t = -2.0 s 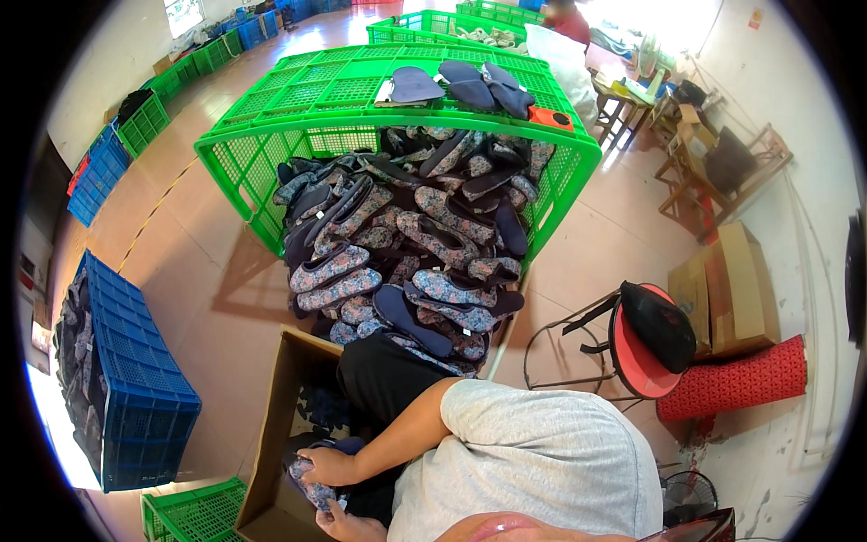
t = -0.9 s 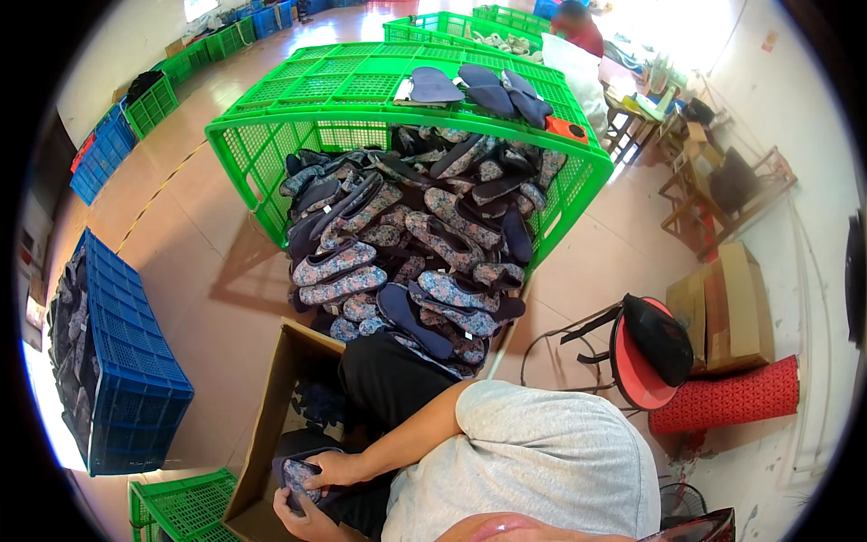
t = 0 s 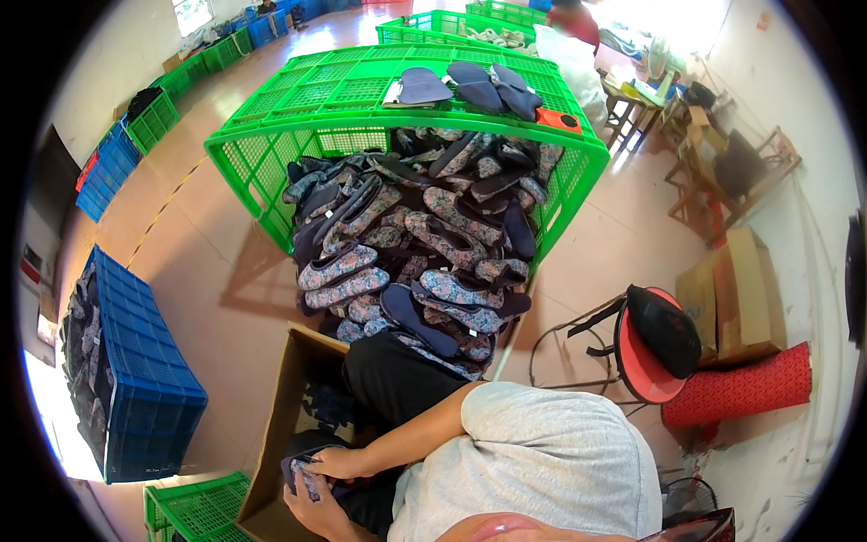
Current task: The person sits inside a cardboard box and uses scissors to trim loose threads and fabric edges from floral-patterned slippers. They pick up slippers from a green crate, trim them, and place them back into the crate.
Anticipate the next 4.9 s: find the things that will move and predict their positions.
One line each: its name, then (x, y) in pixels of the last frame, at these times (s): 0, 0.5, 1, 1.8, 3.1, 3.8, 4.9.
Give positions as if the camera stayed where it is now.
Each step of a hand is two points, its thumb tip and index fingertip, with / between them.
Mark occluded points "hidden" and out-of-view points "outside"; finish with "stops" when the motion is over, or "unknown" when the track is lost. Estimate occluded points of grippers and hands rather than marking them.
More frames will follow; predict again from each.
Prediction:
navy slipper with floral lining: (306, 473) (325, 472) (318, 479) (302, 480) (300, 468) stops
left hand: (317, 479)/(299, 473) (324, 485)/(308, 479) (314, 483)/(299, 476) (272, 477)/(270, 477) (288, 477)/(289, 482) (288, 477)/(288, 483) (301, 476)/(291, 475)
right hand: (305, 468)/(312, 475) (324, 455)/(315, 437) (330, 474)/(320, 467) (326, 488)/(319, 482) (333, 478)/(332, 472) stops

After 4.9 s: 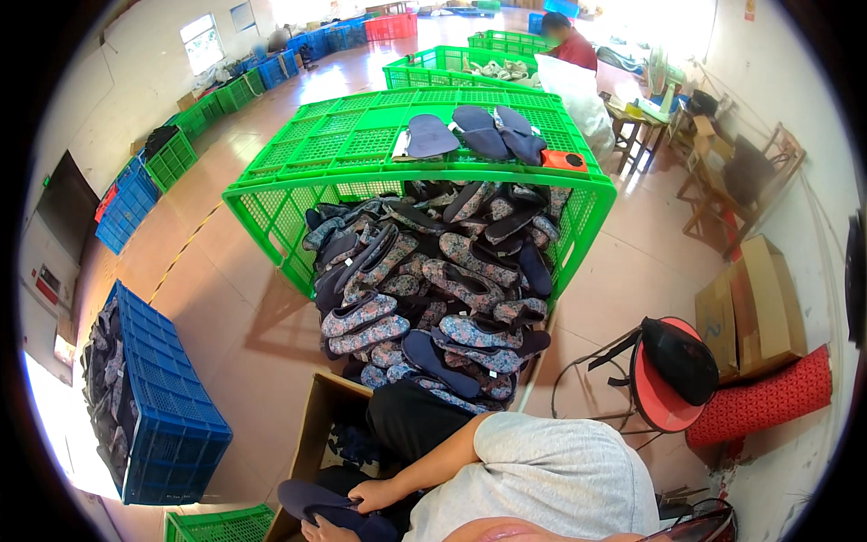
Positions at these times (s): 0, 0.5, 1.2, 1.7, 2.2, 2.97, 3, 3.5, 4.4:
navy slipper with floral lining: (328, 507) (324, 508) (331, 521) (323, 496) (336, 494) (341, 498) stops
left hand: (326, 512)/(315, 512) (369, 510)/(357, 511) (383, 511)/(377, 520) (376, 498)/(368, 509) (387, 488)/(378, 502) (395, 487)/(381, 500) stops
right hand: (361, 512)/(360, 508) (359, 510)/(368, 507) (362, 501)/(375, 506) (356, 483)/(365, 503) (358, 478)/(372, 500) (360, 483)/(391, 501) (360, 482)/(391, 501) (362, 481)/(385, 505) (367, 480)/(390, 501)

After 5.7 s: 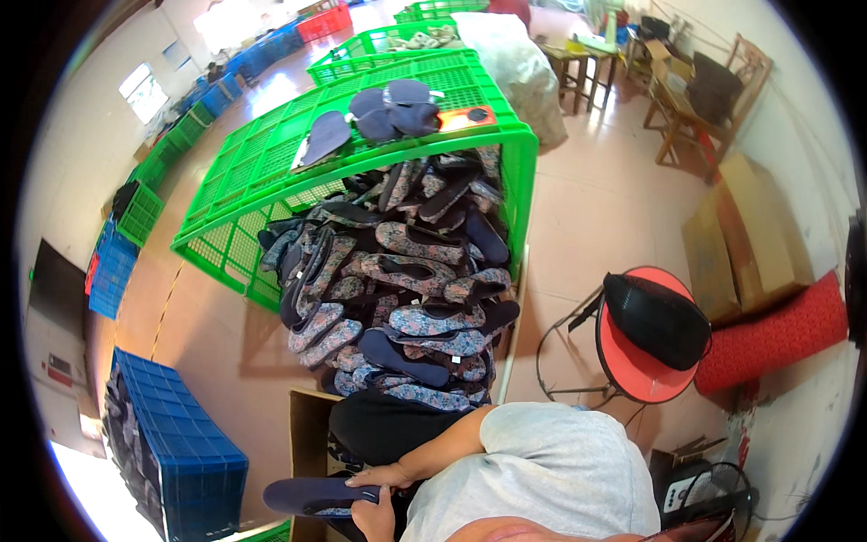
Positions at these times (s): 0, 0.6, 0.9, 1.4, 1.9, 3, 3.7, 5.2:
navy slipper with floral lining: (321, 496) (315, 494) (295, 510) (352, 518) (340, 509) (337, 527) (323, 500) (294, 523)
small black scissors: hidden hidden (347, 478) (328, 479) (326, 455) hidden hidden (321, 493)
left hand: (387, 489)/(373, 490) (291, 512)/(288, 494) (288, 521)/(290, 513) (356, 508)/(361, 506) (337, 494)/(341, 480) (322, 522)/(327, 503) (322, 511)/(338, 492) (292, 525)/(298, 511)
right hand: (350, 479)/(357, 492) (358, 493)/(344, 485) (347, 481)/(337, 479) (331, 478)/(332, 485) (325, 453)/(325, 463) (353, 530)/(306, 508) (296, 428)/(287, 446) (324, 496)/(318, 495)

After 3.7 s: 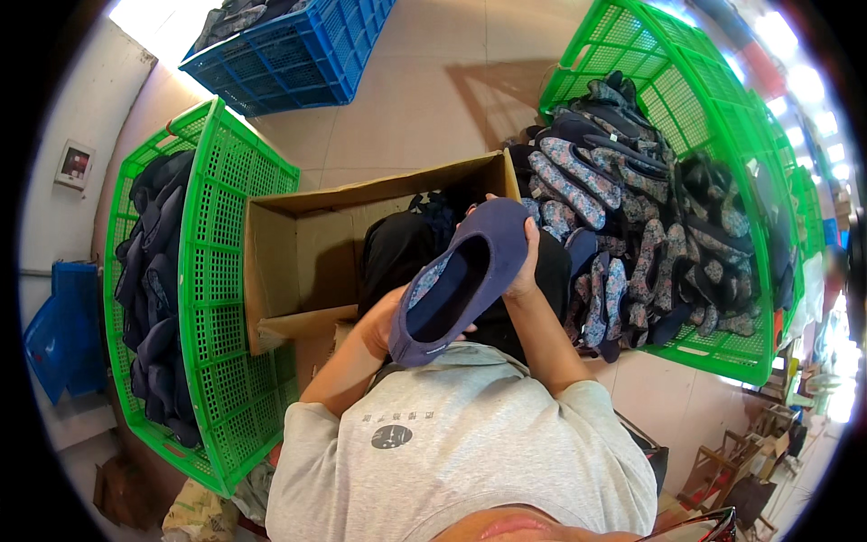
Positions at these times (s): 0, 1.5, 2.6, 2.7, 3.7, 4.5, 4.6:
navy slipper with floral lining: (458, 280) (373, 236) (270, 246) (229, 242) (154, 376) stops
small black scissors: hidden (445, 259) (535, 227) stops
left hand: (420, 268)/(456, 280) (365, 226)/(386, 225) (319, 273)/(334, 267) (267, 268)/(280, 257) (213, 281)/(187, 273) (215, 316)/(202, 302) (216, 317)/(201, 303)
right hand: (532, 216)/(489, 197) (444, 266)/(435, 253) (539, 207)/(529, 207) (539, 208)/(530, 207) (529, 215)/(523, 209) stops

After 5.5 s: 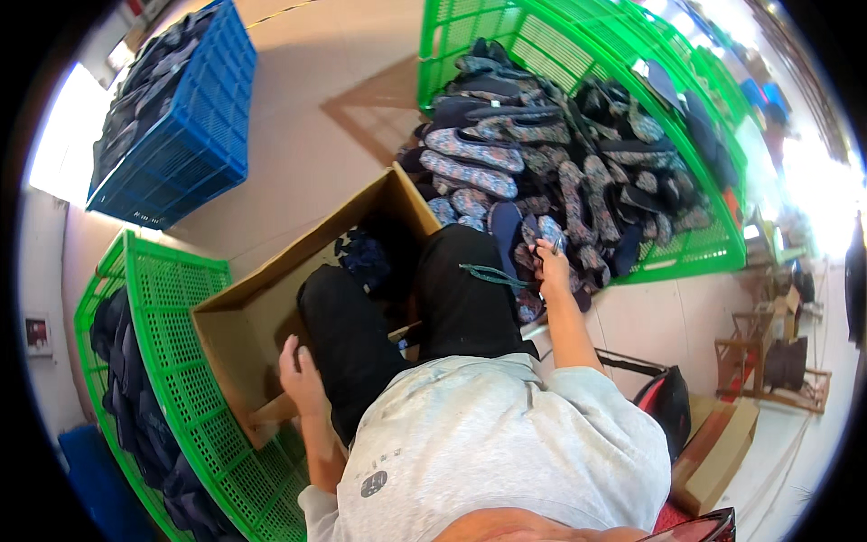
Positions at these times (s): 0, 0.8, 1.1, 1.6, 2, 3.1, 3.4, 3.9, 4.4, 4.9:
inside-out blue floral slipper: (553, 244) (551, 239) (553, 241) (532, 176) (351, 323) (354, 370) (353, 366) (344, 375) stops
small black scissors: (546, 249) hidden hidden hidden hidden (392, 293) (390, 289) (397, 274) (378, 299) (395, 306)
left hand: (302, 353)/(292, 340) (356, 333)/(334, 312) (357, 331)/(335, 312) (358, 329)/(335, 310) (324, 328)/(319, 307) (357, 366)/(340, 322) (356, 349)/(344, 320) (354, 333)/(347, 331) (367, 328)/(361, 327) (375, 328)/(368, 328)
right hand: (539, 247)/(538, 239) (562, 248)/(564, 244) (566, 240)/(568, 245) (548, 180)/(548, 190) (375, 341)/(376, 332) (377, 297)/(373, 302) (374, 294)/(373, 298) (387, 256)/(381, 262) (379, 295)/(377, 298) (400, 305)/(391, 303)

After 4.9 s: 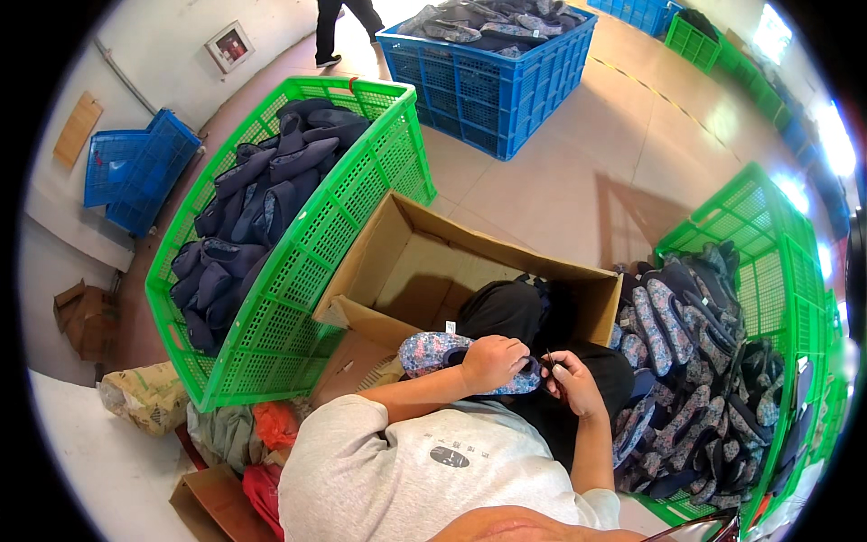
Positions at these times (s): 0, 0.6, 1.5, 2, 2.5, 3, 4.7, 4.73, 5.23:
inside-out blue floral slipper: (467, 363) (472, 364) (471, 363) (467, 362) (470, 359) (491, 373) stops
small black scissors: (549, 363) (545, 372) (537, 372) (547, 359) (554, 368) (570, 369) (545, 366) stops
left hand: (524, 362)/(522, 357) (520, 365)/(521, 360) (519, 365)/(521, 360) (521, 365)/(521, 360) (531, 364)/(531, 360) (530, 368)/(542, 368) (550, 345)/(544, 344) stops
right hand: (553, 367)/(547, 359) (545, 376)/(539, 368) (538, 376)/(532, 370) (550, 363)/(546, 356) (541, 378)/(549, 368) (562, 370)/(569, 369) (548, 369)/(545, 373) (547, 368)/(544, 373) (545, 362)/(544, 367)

